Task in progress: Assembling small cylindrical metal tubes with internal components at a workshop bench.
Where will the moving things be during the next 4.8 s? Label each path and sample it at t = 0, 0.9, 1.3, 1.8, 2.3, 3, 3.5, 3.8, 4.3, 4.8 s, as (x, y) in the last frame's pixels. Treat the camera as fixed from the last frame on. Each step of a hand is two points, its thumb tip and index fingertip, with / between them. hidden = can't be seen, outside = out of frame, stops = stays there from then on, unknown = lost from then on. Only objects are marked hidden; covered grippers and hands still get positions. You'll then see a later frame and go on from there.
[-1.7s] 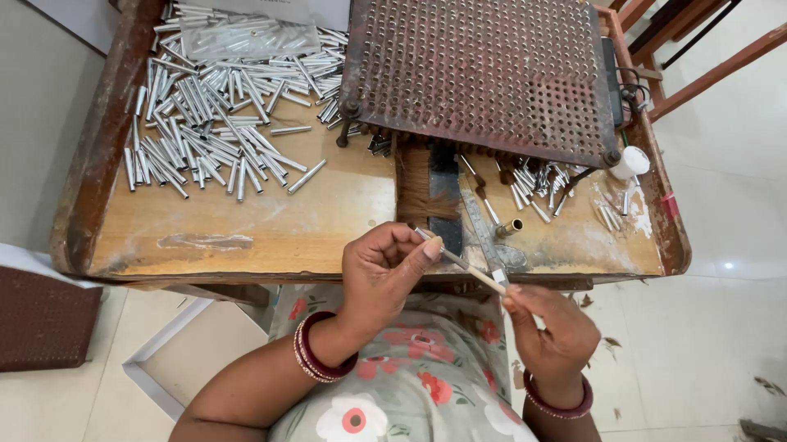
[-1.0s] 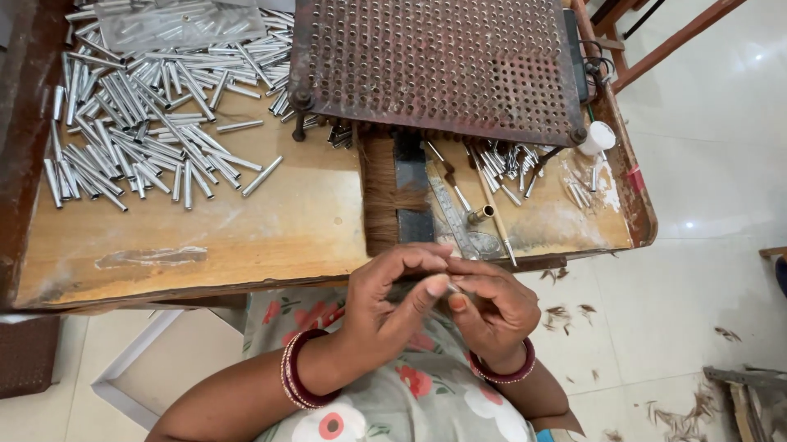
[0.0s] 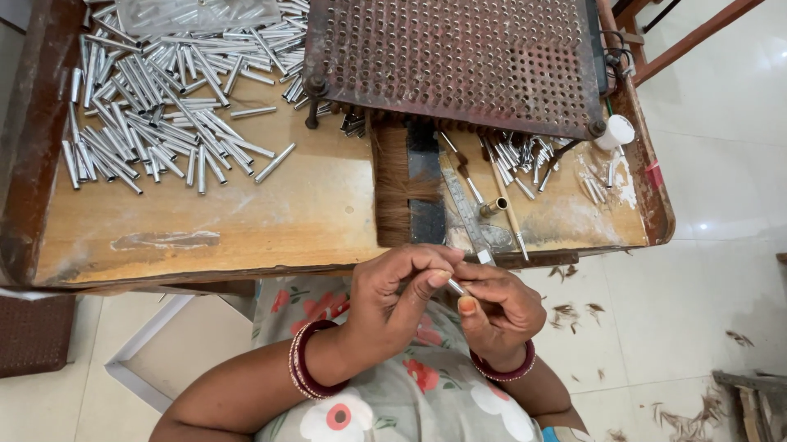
silver metal tube (brush ferrule): (456, 286) (456, 282) (459, 281) (452, 291) (449, 291) (470, 296) (498, 292) (500, 293) hidden hidden
left hand: (440, 271)/(444, 269) (453, 281)/(443, 281) (454, 289)/(449, 271) (441, 269)/(441, 274) (439, 267)/(436, 274) (465, 303)/(461, 292) (454, 318)/(443, 303) (459, 327)/(450, 304) (347, 242)/(348, 181) (360, 220)/(348, 182)
right hand: (465, 300)/(470, 286) (463, 295)/(470, 288) (457, 297)/(459, 279) (453, 300)/(460, 289) (451, 302)/(458, 291) (470, 310)/(484, 300) (505, 302)/(503, 291) (509, 302)/(506, 291) (441, 248)/(446, 229) (400, 234)/(404, 226)

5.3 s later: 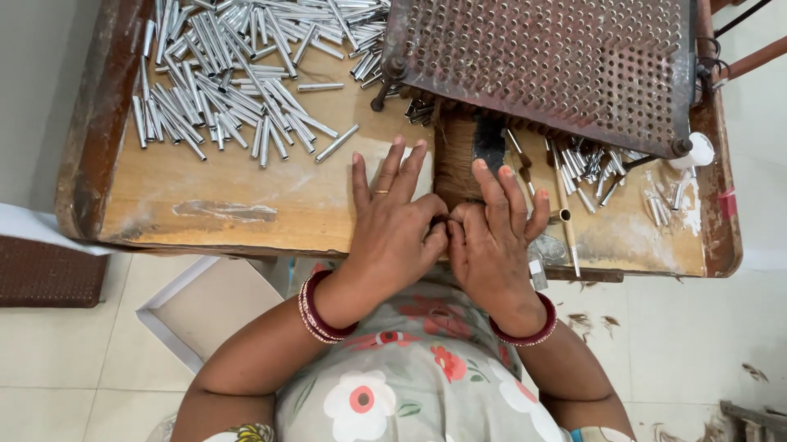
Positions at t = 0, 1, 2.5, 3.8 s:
tuft of brown bristles: hidden (493, 234) hidden (557, 223)
left hand: (440, 229)/(437, 216) (479, 229)/(471, 240) (548, 235)/(584, 172) (422, 180)/(414, 172)
right hand: (453, 222)/(459, 219) (602, 241)/(610, 237) (549, 239)/(564, 215) (532, 220)/(554, 215)

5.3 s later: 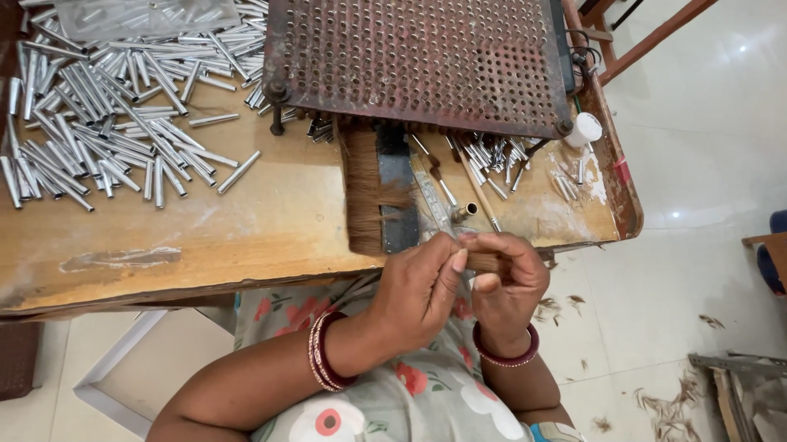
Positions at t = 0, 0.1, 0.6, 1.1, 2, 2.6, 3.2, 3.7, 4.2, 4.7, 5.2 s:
wooden push rod with metal tip: (478, 192) (478, 192) (478, 192) (478, 192) (478, 192) (478, 192) (478, 192) (478, 192) (484, 187) (465, 283) (447, 271)
tuft of brown bristles: (482, 262) (478, 262) (500, 252) (487, 253) (467, 279) (473, 283) hidden hidden hidden hidden hidden
silver metal tube (brush ferrule): hidden hidden hidden (350, 162) (445, 276) (440, 279) (443, 284) (474, 252) (385, 226) (383, 216) (392, 227)
left hand: (464, 256)/(457, 264) (462, 257)/(458, 263) (249, 144)/(259, 125) (328, 176)/(347, 149) (426, 277)/(432, 263) (429, 282)/(432, 268) (440, 290)/(438, 277) (346, 207)/(348, 175) (384, 235)/(386, 223) (378, 223)/(384, 212) (392, 235)/(395, 235)
right hand: (499, 276)/(489, 249) (467, 280)/(471, 248) (519, 252)/(516, 245) (500, 254)/(504, 241) (482, 280)/(471, 266) (442, 335)/(467, 258) (453, 359)/(472, 256) (498, 270)/(498, 255) (487, 196)/(497, 193) (493, 297)/(504, 287) (478, 282)/(487, 275)

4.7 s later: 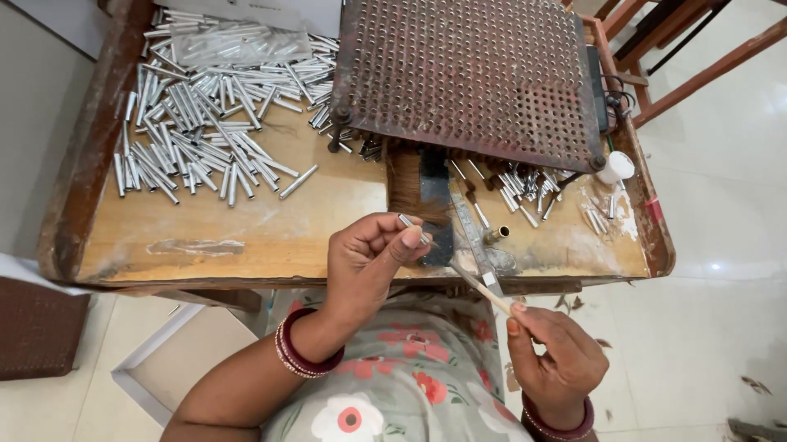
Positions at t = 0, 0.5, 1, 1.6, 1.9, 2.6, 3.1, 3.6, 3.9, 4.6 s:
wooden push rod with metal tip: (488, 293) (473, 282) (499, 213) stops
silver metal tube (brush ferrule): (414, 230) (422, 240) (463, 291) (457, 306) (470, 300) (473, 295) (467, 295) (469, 302) (468, 301) (489, 297)
left hand: (410, 236)/(416, 227) (423, 247)/(424, 248) (464, 303)/(471, 290) (447, 284)/(445, 289) (427, 266)/(447, 260) (451, 290)/(460, 283) (446, 292)/(453, 284) (442, 284)/(449, 282) (445, 282)/(457, 274) (448, 291)/(439, 286)
right hand: (513, 315)/(524, 306) (499, 300)/(508, 293) (465, 315)/(472, 289) (459, 320)/(468, 308) (474, 315)/(472, 302) (480, 309)/(477, 299) (474, 309)/(473, 300) (477, 317)/(475, 308) (478, 314)/(474, 307) (497, 310)/(489, 300)

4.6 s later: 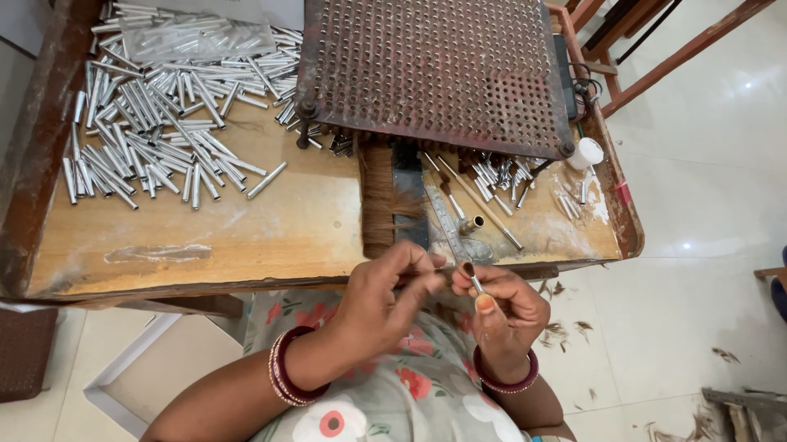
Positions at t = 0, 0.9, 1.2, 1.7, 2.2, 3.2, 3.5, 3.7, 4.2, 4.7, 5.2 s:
silver metal tube (brush ferrule): (477, 285) (462, 287) (470, 287) (457, 284) (445, 294) (463, 299) (481, 290) (510, 281) (494, 297) (479, 305) (444, 327)
left hand: (436, 281)/(427, 276) (444, 271)/(448, 266) (427, 253)/(403, 261) (433, 268)/(451, 256) (433, 268)/(434, 274) (448, 287)/(455, 282) (457, 297)/(460, 283) (440, 333)/(445, 303) (436, 316)/(448, 301) (476, 306)/(479, 304) (366, 265)/(367, 257)
right hand: (485, 298)/(477, 288) (476, 301)/(463, 296) (478, 300)/(471, 287) (463, 298)/(459, 287) (449, 306)/(453, 297) (446, 309)/(456, 303) (467, 303)/(481, 287) (505, 287)/(513, 272) (496, 300)/(501, 293) (478, 311)/(503, 308) (473, 323)/(480, 317)

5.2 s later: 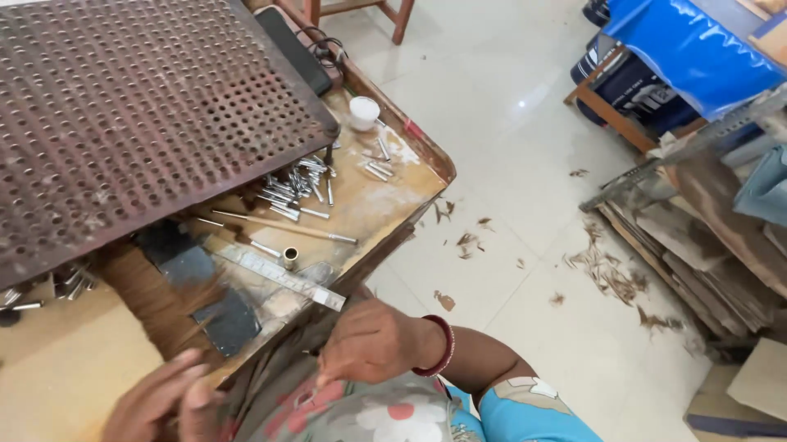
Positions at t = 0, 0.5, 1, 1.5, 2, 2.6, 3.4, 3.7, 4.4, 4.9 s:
silver metal tube (brush ferrule): (309, 395) (318, 339) (303, 360) hidden hidden hidden hidden hidden hidden hidden
tuft of brown bristles: hidden hidden hidden hidden hidden hidden (239, 357) (248, 369) (240, 354) (288, 264)
left hand: (197, 385)/(196, 374) (76, 387)/(55, 393) (101, 373)/(86, 368) (206, 383)/(130, 331) (101, 404)/outside (195, 369)/(174, 358) (214, 381)/(211, 390) (228, 391)/(230, 399) (237, 356)/(241, 365) (280, 283)/(255, 228)
right hand: (324, 380)/(327, 369) (379, 304)/(369, 295) (334, 357)/(318, 357) (256, 343)/(238, 318) (211, 369)/(205, 359) (206, 344)/(202, 333) (245, 351)/(253, 333) (271, 363)/(274, 343) (313, 312)/(315, 297) (295, 251)/(300, 250)

